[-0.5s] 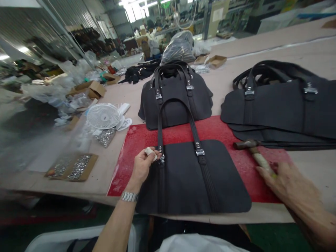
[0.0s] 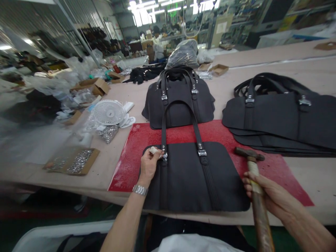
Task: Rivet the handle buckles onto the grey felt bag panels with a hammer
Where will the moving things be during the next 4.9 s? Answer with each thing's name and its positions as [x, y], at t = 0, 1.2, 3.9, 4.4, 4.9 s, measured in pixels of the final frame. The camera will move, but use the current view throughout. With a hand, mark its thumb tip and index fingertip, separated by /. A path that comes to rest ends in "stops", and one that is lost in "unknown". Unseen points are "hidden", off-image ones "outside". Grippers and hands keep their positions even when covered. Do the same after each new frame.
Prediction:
wooden-handled hammer: [257, 193] [219, 166] [257, 153] [264, 161] [275, 196]
small white rivet setter: [154, 151] [162, 154] hidden [154, 124] [166, 143]
grey felt bag panel with handle: [180, 106] [180, 106] hidden [174, 148] [189, 175]
left hand: [159, 151]/[157, 149] [165, 158]/[165, 154] unknown
right hand: [248, 176]/[247, 177] [215, 169]/[220, 173] [241, 151]/[250, 139] [249, 151]/[257, 139] [259, 174]/[265, 179]

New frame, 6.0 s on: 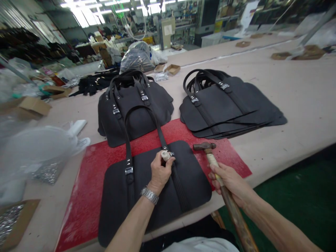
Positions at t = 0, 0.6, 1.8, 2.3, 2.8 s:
wooden-handled hammer: [221, 183] [282, 145] [216, 179] hidden hidden
small white rivet setter: [165, 155] [167, 156] [189, 160] [114, 174] [123, 176]
left hand: [172, 157]/[167, 153] [172, 161]/[170, 156] [204, 167]/[201, 161] [115, 173]/[116, 169] [127, 179]/[125, 173]
right hand: [209, 164]/[210, 167] [226, 138]/[226, 143] unknown

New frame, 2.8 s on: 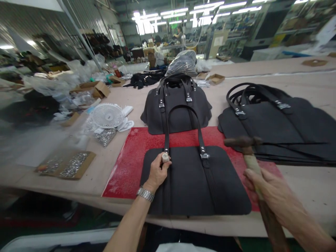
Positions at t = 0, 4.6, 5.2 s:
wooden-handled hammer: hidden [295, 199] [281, 205]
small white rivet setter: [165, 157] [159, 155] [167, 146]
grey felt bag panel with handle: [177, 115] [185, 179] [188, 176]
left hand: [168, 161]/[167, 155] [163, 153]/[158, 155] [177, 147]/[171, 146]

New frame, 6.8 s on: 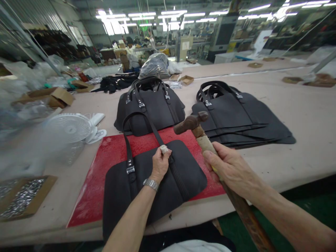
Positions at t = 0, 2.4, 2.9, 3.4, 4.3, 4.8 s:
wooden-handled hammer: [218, 170] hidden [220, 183] [194, 163] [169, 174] [231, 164]
small white rivet setter: [164, 149] [129, 164] [131, 165] [138, 161] [141, 165] [142, 166]
left hand: [169, 151]/[168, 150] [132, 164]/[132, 160] [133, 165]/[133, 162] [142, 166]/[142, 161] [144, 170]/[145, 167] [147, 168]/[145, 162]

